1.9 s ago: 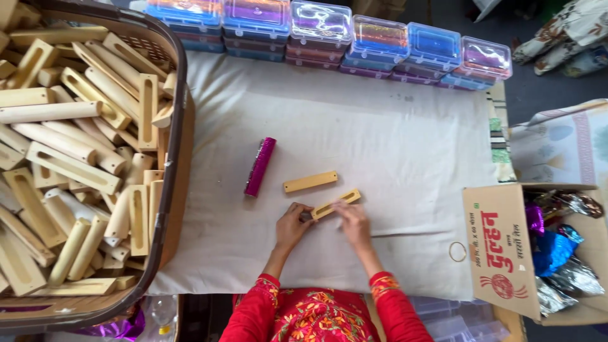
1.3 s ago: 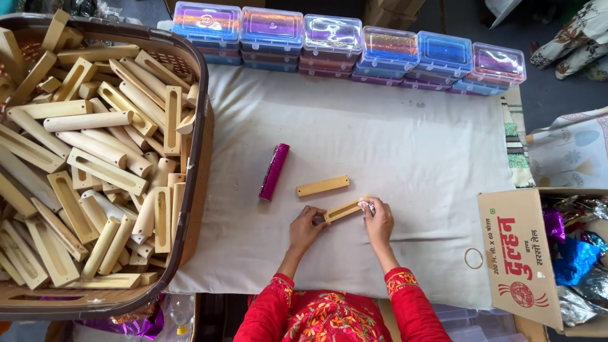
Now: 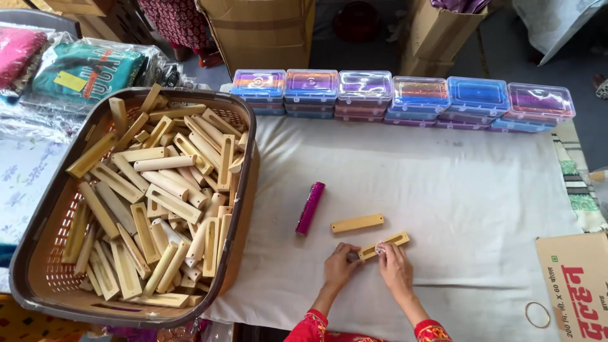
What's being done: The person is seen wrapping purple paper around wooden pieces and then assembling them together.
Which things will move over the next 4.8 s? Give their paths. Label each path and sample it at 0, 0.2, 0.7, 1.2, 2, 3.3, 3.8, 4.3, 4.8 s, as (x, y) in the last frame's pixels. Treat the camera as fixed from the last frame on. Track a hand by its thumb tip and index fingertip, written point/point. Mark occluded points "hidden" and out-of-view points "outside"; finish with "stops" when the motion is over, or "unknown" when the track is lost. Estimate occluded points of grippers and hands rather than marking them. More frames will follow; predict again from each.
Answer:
slotted wooden piece: (384, 247) (386, 244) (380, 246) (381, 236) (380, 238) (373, 239) (375, 243) (374, 245) (386, 244)
small white wiping cloth: (380, 250) (370, 253) (359, 256) (396, 238) (359, 252) (355, 247) (354, 244) (390, 232) (374, 246)
left hand: (364, 261)/(357, 249) (362, 260)/(357, 248) (359, 261)/(354, 249) (359, 248)/(361, 247) (358, 251)/(361, 257) (354, 255)/(341, 231) (351, 257)/(346, 237) (361, 255)/(355, 244) (364, 259)/(358, 249)
right hand: (382, 251)/(381, 245) (375, 252)/(374, 246) (369, 255)/(367, 248) (398, 238)/(399, 225) (373, 259)/(361, 243) (365, 247)/(361, 241) (365, 255)/(357, 242) (391, 240)/(386, 225) (375, 260)/(366, 244)

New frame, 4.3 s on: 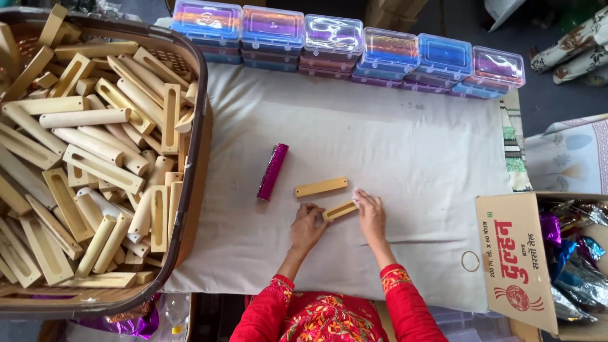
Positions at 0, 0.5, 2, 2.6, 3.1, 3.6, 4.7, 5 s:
small white wiping cloth: (357, 197) (342, 211) (372, 205) (332, 209) (351, 196) (338, 212) (354, 201) (321, 208)
left hand: (329, 220)/(323, 209) (332, 224)/(326, 215) (325, 221)/(324, 208) (323, 222)/(318, 208) (320, 222)/(317, 209) stops
right hand: (358, 204)/(353, 190) (343, 225)/(335, 209) (372, 217)/(369, 202) (346, 217)/(336, 200) (355, 215)/(349, 197) (343, 221)/(335, 206) (348, 211)/(344, 201) (326, 223)/(316, 208)

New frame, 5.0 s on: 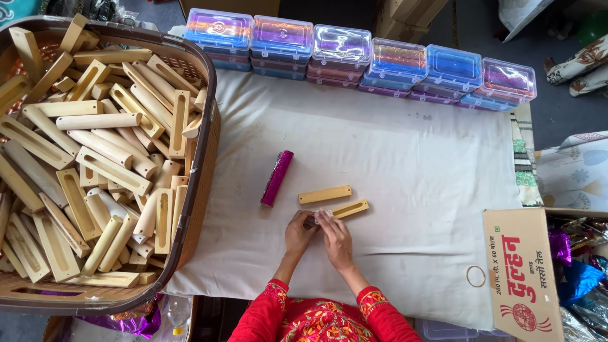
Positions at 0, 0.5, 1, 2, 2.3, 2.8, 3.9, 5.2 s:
slotted wooden piece: (344, 211) (346, 210) (347, 214) (347, 213) (347, 213) (347, 214) (415, 180) (405, 188)
slotted wooden piece: (325, 195) (325, 195) (325, 195) (325, 195) (325, 195) (325, 195) (325, 195) (344, 204)
small white wiping cloth: (324, 214) (328, 217) (338, 220) (350, 208) (345, 210) (327, 219) (421, 192) (375, 218)
left hand: (319, 227)/(315, 215) (322, 226)/(317, 214) (324, 227)/(319, 215) (325, 226)/(320, 213) (323, 226)/(320, 212) (323, 227)/(318, 216) (271, 250)/(263, 231) (330, 219)/(328, 211)
right hand: (328, 229)/(319, 214) (339, 227)/(332, 214) (340, 226)/(339, 214) (349, 218)/(348, 205) (351, 227)/(339, 206) (340, 234)/(327, 214) (414, 196)/(422, 182) (376, 225)/(380, 211)

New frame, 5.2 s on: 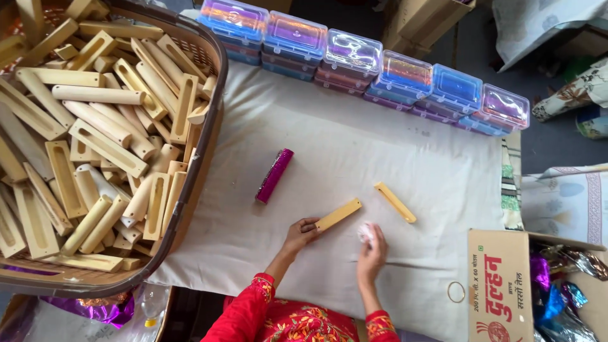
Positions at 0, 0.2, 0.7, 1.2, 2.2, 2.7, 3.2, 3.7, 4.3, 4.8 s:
small white wiping cloth: (366, 233) (327, 222) (358, 210) (371, 209) (360, 213) (325, 224) stops
right hand: (366, 240)/(371, 226) (336, 237)/(331, 222) (353, 223)/(348, 208) (371, 221)/(369, 208) (360, 226)/(354, 210) (329, 238)/(320, 223) (327, 237)/(321, 222) (327, 238)/(320, 223) (328, 238)/(320, 221) (333, 243)/(321, 223)

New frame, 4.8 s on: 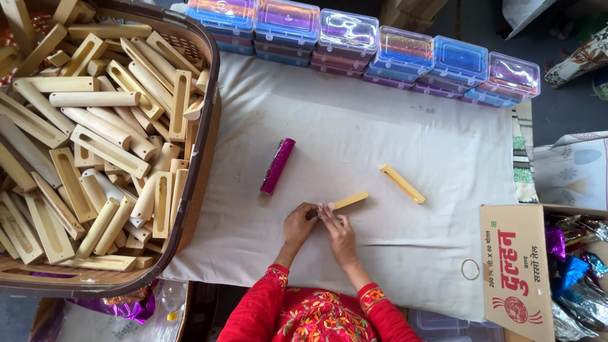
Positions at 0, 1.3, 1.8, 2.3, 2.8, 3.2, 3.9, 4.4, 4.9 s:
small white wiping cloth: (326, 207) (357, 201) (351, 195) (344, 196) (346, 208) (330, 208) (366, 196) stops
right hand: (337, 224)/(324, 206) (355, 204)/(355, 198) (352, 206)/(346, 193) (349, 214)/(339, 200) (345, 213)/(342, 205) (337, 215)/(334, 206) (364, 211)/(360, 192) (368, 208)/(363, 189) (363, 213)/(357, 192)

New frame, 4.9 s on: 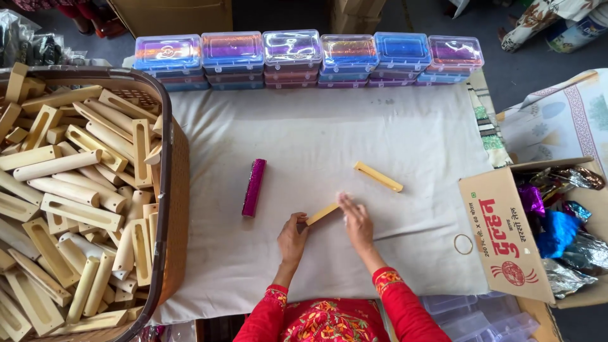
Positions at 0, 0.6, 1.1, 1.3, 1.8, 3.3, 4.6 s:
small white wiping cloth: (343, 198) (346, 202) (347, 198) (344, 191) (356, 200) (360, 198) (364, 199)
right hand: (346, 217)/(333, 198) (349, 216)/(340, 199) (351, 210)/(340, 196) (351, 204)/(340, 191) (352, 219)/(342, 200) (359, 211)/(352, 195) (367, 206)/(364, 190)

